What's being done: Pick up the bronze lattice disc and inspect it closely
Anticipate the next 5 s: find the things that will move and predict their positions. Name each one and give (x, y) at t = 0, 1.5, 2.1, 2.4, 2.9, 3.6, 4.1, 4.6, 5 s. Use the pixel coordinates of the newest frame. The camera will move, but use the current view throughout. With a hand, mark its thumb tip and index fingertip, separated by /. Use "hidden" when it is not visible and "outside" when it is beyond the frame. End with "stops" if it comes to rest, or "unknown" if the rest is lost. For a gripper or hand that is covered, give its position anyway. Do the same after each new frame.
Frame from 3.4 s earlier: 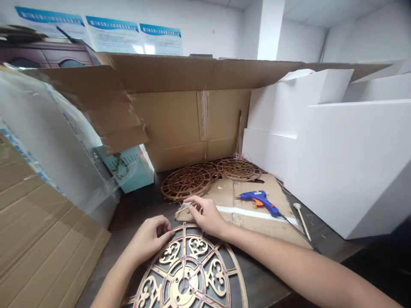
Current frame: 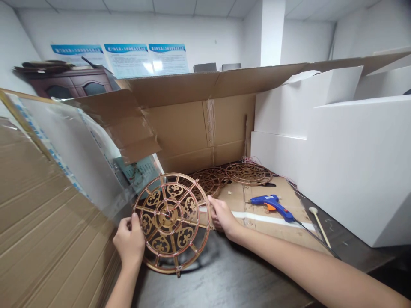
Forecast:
bronze lattice disc: (168, 216) (166, 207) (166, 206) (165, 207) (163, 206) (161, 208) (163, 209) (165, 208) (168, 206)
left hand: (135, 215)/(135, 222) (127, 217)/(134, 227) (123, 219)/(132, 225) (142, 211)/(132, 225) (147, 211)/(124, 214) (143, 211)/(125, 219) (129, 215)/(125, 218) (133, 213)/(123, 215) (135, 214)/(125, 215)
right hand: (207, 194)/(209, 207) (200, 207)/(201, 216) (200, 208)/(199, 216) (201, 208)/(199, 216) (202, 208)/(204, 220) (201, 210)/(203, 221) (197, 212)/(200, 224) (192, 229)/(195, 227) (198, 229)/(193, 225)

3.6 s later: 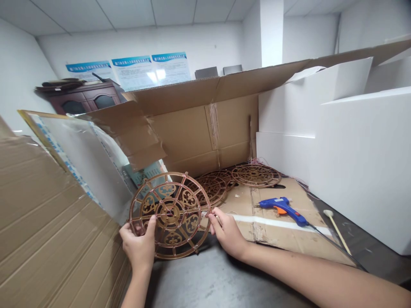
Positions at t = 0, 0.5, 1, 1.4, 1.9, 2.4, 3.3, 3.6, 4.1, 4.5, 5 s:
bronze lattice disc: (170, 213) (171, 214) (173, 212) (176, 211) (180, 209) (178, 210) (177, 215) stops
left hand: (152, 217)/(136, 224) (140, 220)/(136, 223) (143, 219)/(134, 220) (145, 219)/(135, 220) (141, 223)/(144, 220) (138, 224)/(141, 222) (137, 221)/(144, 226) (136, 221)/(143, 227) (139, 221)/(143, 227) (132, 223)/(141, 226) (134, 222)/(141, 227)
right hand: (209, 214)/(212, 226) (205, 216)/(208, 228) (201, 234)/(203, 231) (207, 233)/(202, 230) (202, 225)/(202, 221) (203, 228)/(203, 225) (206, 233)/(201, 231) stops

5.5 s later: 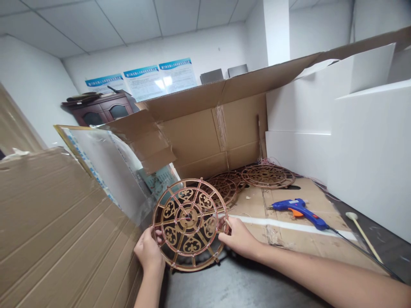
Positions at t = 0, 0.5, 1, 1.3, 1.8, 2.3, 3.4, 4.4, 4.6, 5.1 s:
bronze lattice disc: (189, 217) (189, 217) (188, 217) (189, 216) (193, 206) (201, 203) (198, 203) (198, 201) (198, 201) (196, 203)
left hand: (150, 222)/(156, 227) (150, 222)/(156, 228) (151, 223)/(156, 231) (152, 222)/(156, 232) (162, 220)/(159, 219) (172, 221)/(169, 221) (173, 222)/(169, 221) (172, 221)/(168, 218) stops
right hand: (220, 235)/(212, 231) (219, 235)/(212, 233) (219, 236)/(213, 233) (219, 235)/(212, 231) (227, 215)/(226, 212) (232, 205)/(230, 202) (234, 201)/(228, 193) (233, 202)/(228, 195) stops

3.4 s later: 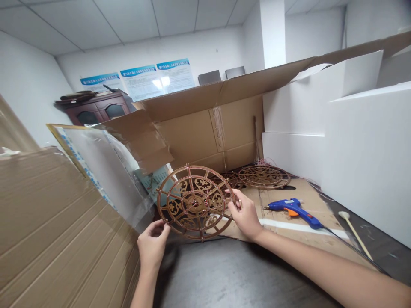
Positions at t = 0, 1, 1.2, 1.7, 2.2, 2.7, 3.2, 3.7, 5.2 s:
left hand: (170, 223)/(166, 222) (169, 222)/(165, 219) (169, 222)/(165, 219) (166, 222)/(163, 220) (165, 222)/(163, 222) (171, 223)/(167, 216) (173, 223)/(168, 217) (173, 223)/(168, 217) (180, 226)/(170, 215)

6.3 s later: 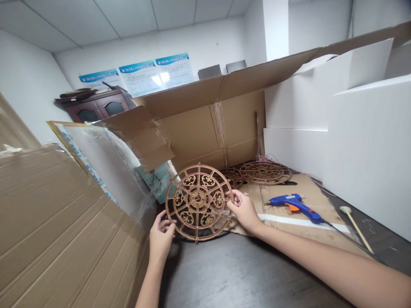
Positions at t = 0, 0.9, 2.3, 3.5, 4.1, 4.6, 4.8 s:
bronze lattice disc: (198, 198) (200, 197) (200, 198) (190, 202) (189, 202) (185, 205) (186, 204)
left hand: (177, 222)/(168, 211) (185, 226)/(169, 207) (183, 223)/(183, 223) (177, 216)/(175, 219) (174, 213)/(173, 217) unknown
right hand: (228, 202)/(226, 197) (229, 201)/(226, 196) (228, 200)/(226, 195) (222, 211)/(219, 204) (222, 212)/(220, 206) (219, 217)/(217, 212) (220, 216)/(218, 211)

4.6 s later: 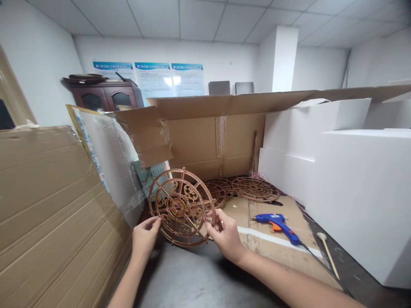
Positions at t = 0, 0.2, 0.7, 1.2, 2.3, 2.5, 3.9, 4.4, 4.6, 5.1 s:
bronze lattice disc: (178, 206) (178, 206) (180, 205) (181, 205) (179, 209) (177, 209) (175, 229) (176, 222) stops
right hand: (208, 224)/(207, 218) (209, 223)/(208, 218) (211, 221)/(210, 215) (212, 220)/(212, 216) (204, 227)/(207, 225) (204, 229)/(206, 227) (203, 248)/(198, 248) (201, 240)/(200, 246) (200, 239)/(202, 247) (198, 243)/(201, 253)

